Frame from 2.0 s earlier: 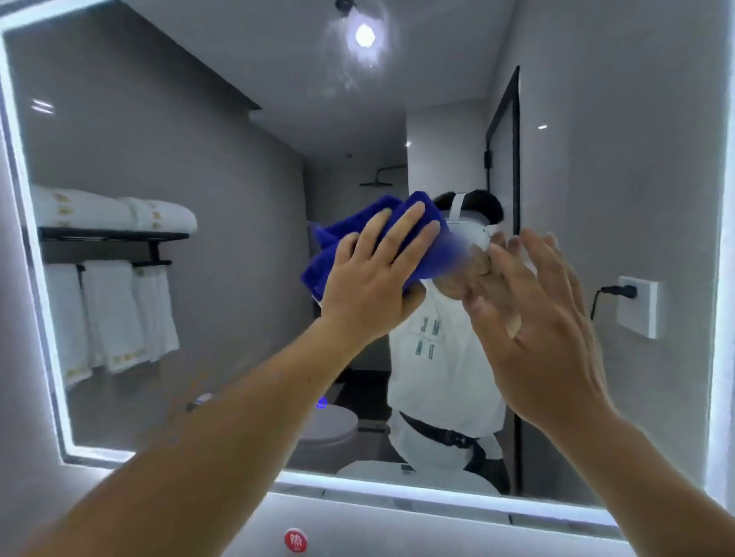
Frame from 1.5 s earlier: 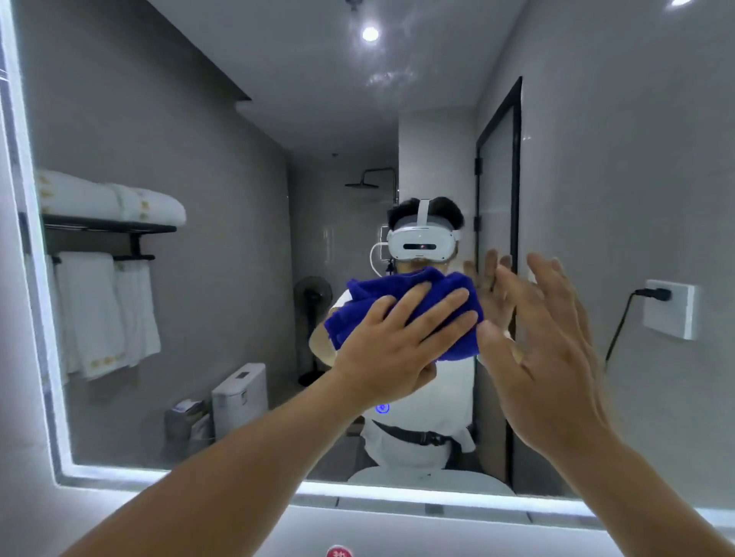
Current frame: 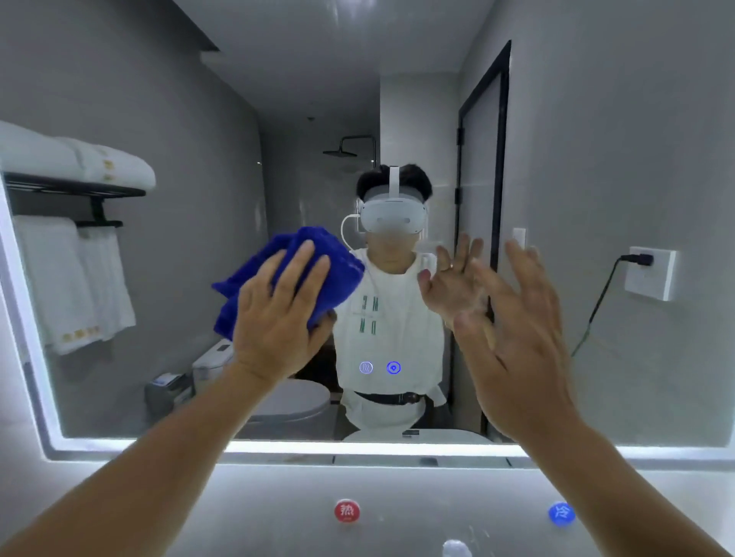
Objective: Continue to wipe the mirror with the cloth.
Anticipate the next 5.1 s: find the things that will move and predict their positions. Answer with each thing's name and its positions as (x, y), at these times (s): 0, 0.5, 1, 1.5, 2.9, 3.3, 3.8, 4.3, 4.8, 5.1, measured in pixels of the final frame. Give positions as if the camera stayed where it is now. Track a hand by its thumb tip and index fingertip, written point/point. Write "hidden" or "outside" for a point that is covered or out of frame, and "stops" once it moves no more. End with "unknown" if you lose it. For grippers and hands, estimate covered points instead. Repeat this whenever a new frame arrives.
blue cloth: (287, 279) (367, 282) (403, 290) (316, 307) (318, 313) (298, 324) (343, 292) (332, 288) (364, 274) (428, 226)
left hand: (329, 301)/(316, 252) (414, 279)/(382, 235) (433, 313)/(447, 269) (348, 328)/(361, 297) (354, 345)/(378, 323) (324, 357)/(360, 344) (382, 310)/(399, 285) (372, 307)/(392, 282) (407, 297)/(424, 268) (472, 233)/(466, 190)
right hand: (468, 310)/(477, 250) (514, 320)/(518, 263) (541, 324)/(543, 279) (514, 364)/(515, 313) (422, 379)/(426, 327) (412, 375)/(415, 325) (440, 384)/(444, 331) (458, 394)/(463, 335) (467, 382)/(469, 324) (532, 405)/(542, 352)

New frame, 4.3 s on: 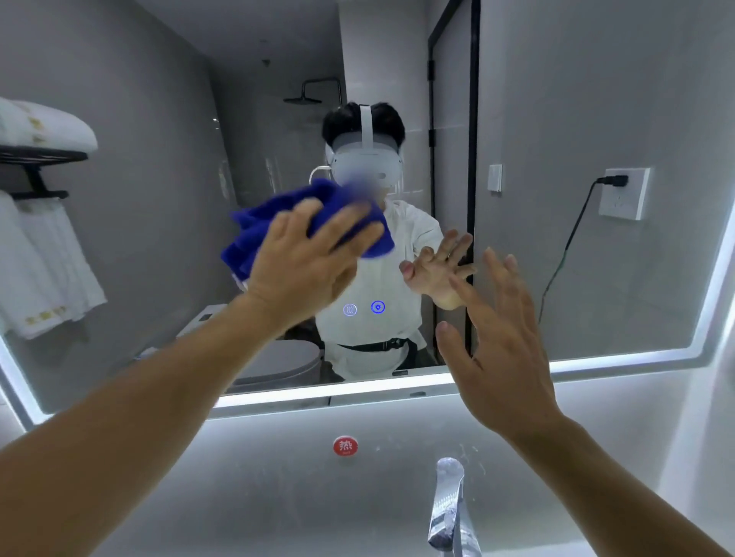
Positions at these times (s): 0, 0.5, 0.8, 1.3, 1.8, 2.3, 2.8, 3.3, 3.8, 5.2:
blue cloth: (307, 230) (339, 212) (403, 152) (478, 272) (411, 351) (355, 354) (336, 366) (348, 365) (554, 347) (566, 336)
left hand: (351, 247)/(370, 218) (386, 232)/(403, 200) (451, 156)/(442, 108) (520, 297)/(532, 257) (435, 381)/(470, 359) (393, 377)/(407, 348) (366, 391)/(391, 367) (388, 379)/(395, 352) (582, 393)/(619, 362) (585, 383)/(632, 350)
right hand: (444, 323)/(447, 262) (453, 309)/(452, 251) (517, 325)/(526, 274) (622, 319)/(633, 267) (563, 324)/(575, 279) (492, 322)/(497, 271) (458, 316)/(466, 261) (540, 336)/(546, 290) (671, 333)/(679, 288) (723, 341)/outside

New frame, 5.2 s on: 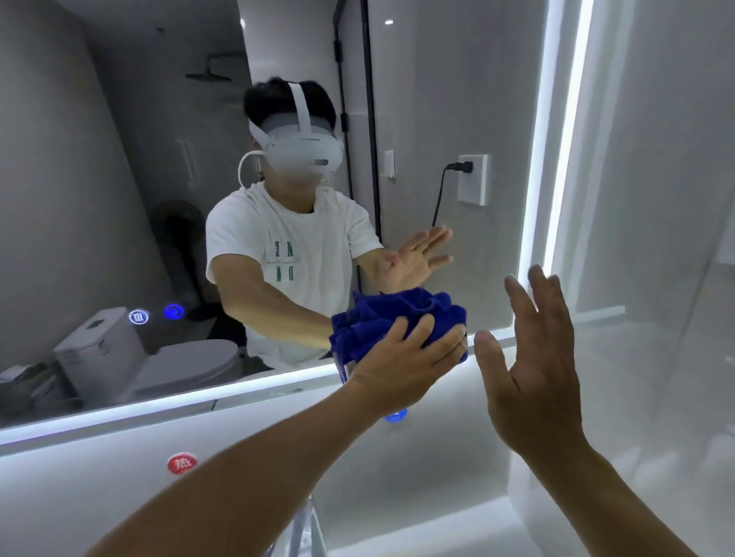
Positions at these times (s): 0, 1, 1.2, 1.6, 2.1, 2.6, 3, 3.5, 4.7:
blue cloth: (399, 325) outside outside (117, 258) outside outside outside outside outside
left hand: (416, 370)/(452, 334) outside outside (173, 301)/(194, 256) outside (103, 48)/outside outside outside outside
right hand: (483, 326)/(506, 276) (166, 288)/(186, 200) (154, 180)/(180, 94) (139, 152)/(171, 66) (159, 139)/(180, 48) (178, 149)/(209, 73) (129, 73)/outside outside outside

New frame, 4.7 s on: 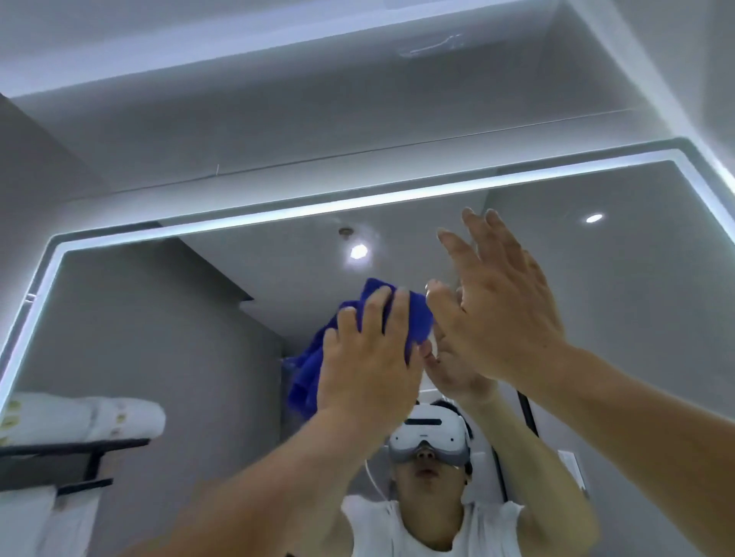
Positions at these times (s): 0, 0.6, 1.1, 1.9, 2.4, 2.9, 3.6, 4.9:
blue cloth: (358, 342) (333, 251) (393, 339) outside (245, 270) (284, 434) (303, 296) outside
left hand: (412, 343)/(395, 298) (367, 229)/(351, 197) (443, 367)/(454, 312) outside (271, 242)/(249, 216) (322, 506)/(351, 446) (349, 302)/(355, 256) outside
right hand: (433, 279)/(441, 226) (436, 263)/(442, 209) (487, 280)/(493, 222) (382, 346)/(393, 284) (336, 342)/(348, 275) (348, 323)/(364, 258) (380, 329)/(387, 266) (315, 472)/(337, 397)

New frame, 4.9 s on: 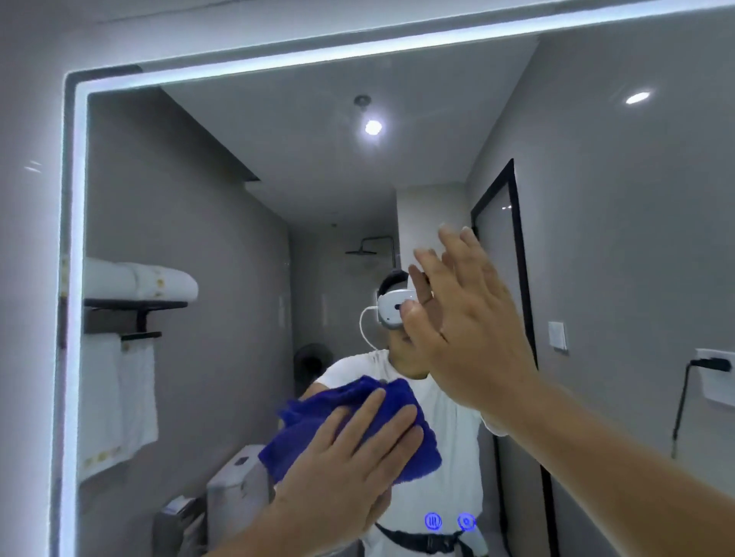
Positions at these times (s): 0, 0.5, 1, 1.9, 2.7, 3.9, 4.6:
blue cloth: (350, 434) (264, 244) (298, 490) (231, 391) (259, 443) (200, 187) (263, 384)
left hand: (388, 479)/(416, 426) (295, 230)/(269, 183) (338, 527)/(350, 476) (276, 384)/(245, 339) (284, 487)/(318, 447) (226, 173)/(208, 127) (269, 425)/(308, 410)
right hand: (410, 297)/(417, 243) (419, 328)/(424, 273) (355, 411)/(373, 352) (335, 429)/(359, 358) (327, 442)/(355, 366) (276, 338)/(298, 282) (261, 292)/(295, 231)

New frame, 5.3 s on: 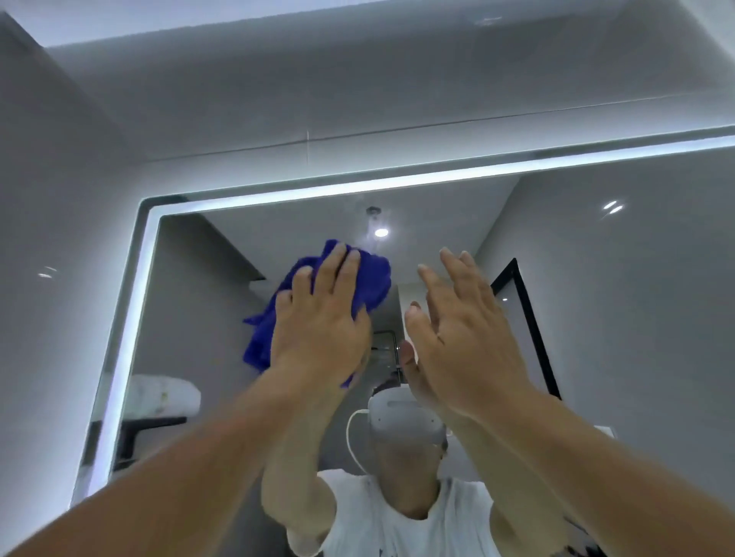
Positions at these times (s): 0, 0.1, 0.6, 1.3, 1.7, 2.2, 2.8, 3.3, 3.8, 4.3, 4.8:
blue cloth: (318, 307) (327, 388) (338, 213) (394, 369) (368, 234) (377, 522) (273, 230) (284, 402) (206, 226) (174, 231) (142, 236)
left hand: (360, 303)/(348, 254) (381, 414)/(380, 353) (367, 194)/(356, 154) (392, 424)/(454, 377) (407, 224)/(399, 184) outside/(435, 537) (306, 218)/(298, 180) (317, 451)/(343, 396) (228, 213)/(225, 175) unknown
right hand: (408, 309)/(419, 256) (399, 296)/(406, 246) (449, 279)/(449, 227) (482, 284)/(479, 226) (483, 295)/(482, 234) (480, 348)/(482, 285) (356, 326)/(366, 268) (325, 339)/(338, 276) (261, 332)/(282, 274) (161, 383)/(203, 313) (187, 374)/(213, 324)

